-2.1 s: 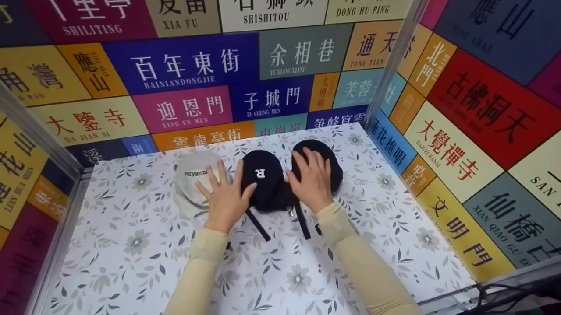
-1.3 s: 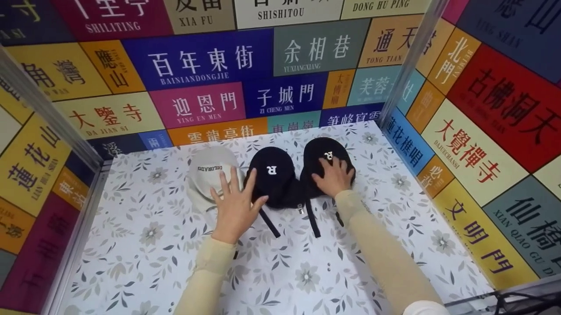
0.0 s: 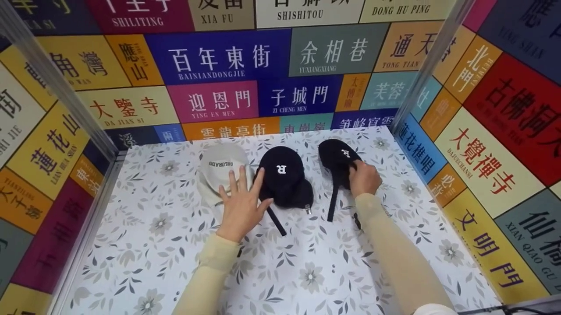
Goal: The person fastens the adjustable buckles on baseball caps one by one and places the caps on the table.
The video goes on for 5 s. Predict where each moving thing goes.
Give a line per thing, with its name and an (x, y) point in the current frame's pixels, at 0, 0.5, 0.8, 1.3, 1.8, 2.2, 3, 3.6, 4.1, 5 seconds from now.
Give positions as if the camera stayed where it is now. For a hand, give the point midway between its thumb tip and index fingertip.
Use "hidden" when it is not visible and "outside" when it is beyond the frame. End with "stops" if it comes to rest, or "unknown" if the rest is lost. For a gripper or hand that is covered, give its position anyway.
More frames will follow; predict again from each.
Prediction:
black baseball cap with white R: (341, 162) (350, 155) (352, 146) (344, 134) (319, 149) (283, 181) (262, 195) (262, 194) (264, 194) (274, 193)
right hand: (357, 160) (370, 146) (374, 136) (366, 120) (337, 127) (305, 150) (273, 177) (268, 176) (269, 174) (282, 155)

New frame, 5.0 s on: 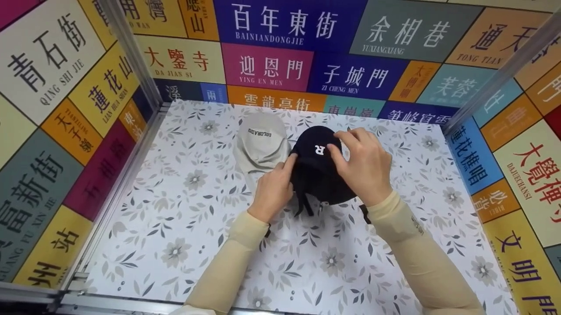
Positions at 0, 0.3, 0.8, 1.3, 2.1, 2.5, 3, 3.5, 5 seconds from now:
black baseball cap with white R: (321, 173) (322, 171) (319, 169) (321, 168) (320, 166) (315, 163) (307, 161) (303, 161) (308, 162)
left hand: (296, 163) (294, 159) (294, 155) (293, 154) (293, 153) (291, 152) (292, 150) (321, 167) (332, 173)
right hand: (337, 136) (353, 143) (347, 176) (330, 194) (330, 189) (331, 180) (334, 162) (342, 155) (354, 158)

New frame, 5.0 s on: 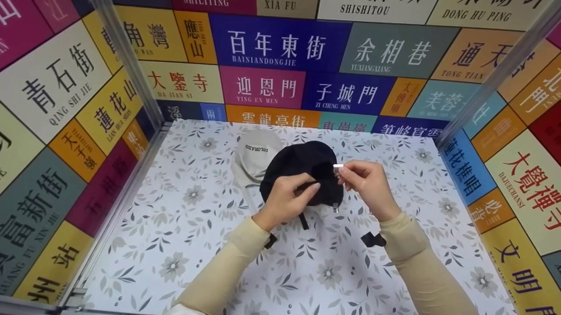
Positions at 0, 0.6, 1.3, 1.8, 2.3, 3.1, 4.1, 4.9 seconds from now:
left hand: (322, 183) (324, 172) (330, 175) (330, 176) (329, 178) (326, 175) (332, 179) (331, 180)
right hand: (343, 168) (341, 173) (339, 176) (339, 175) (336, 175) (335, 177) (337, 178) (345, 178)

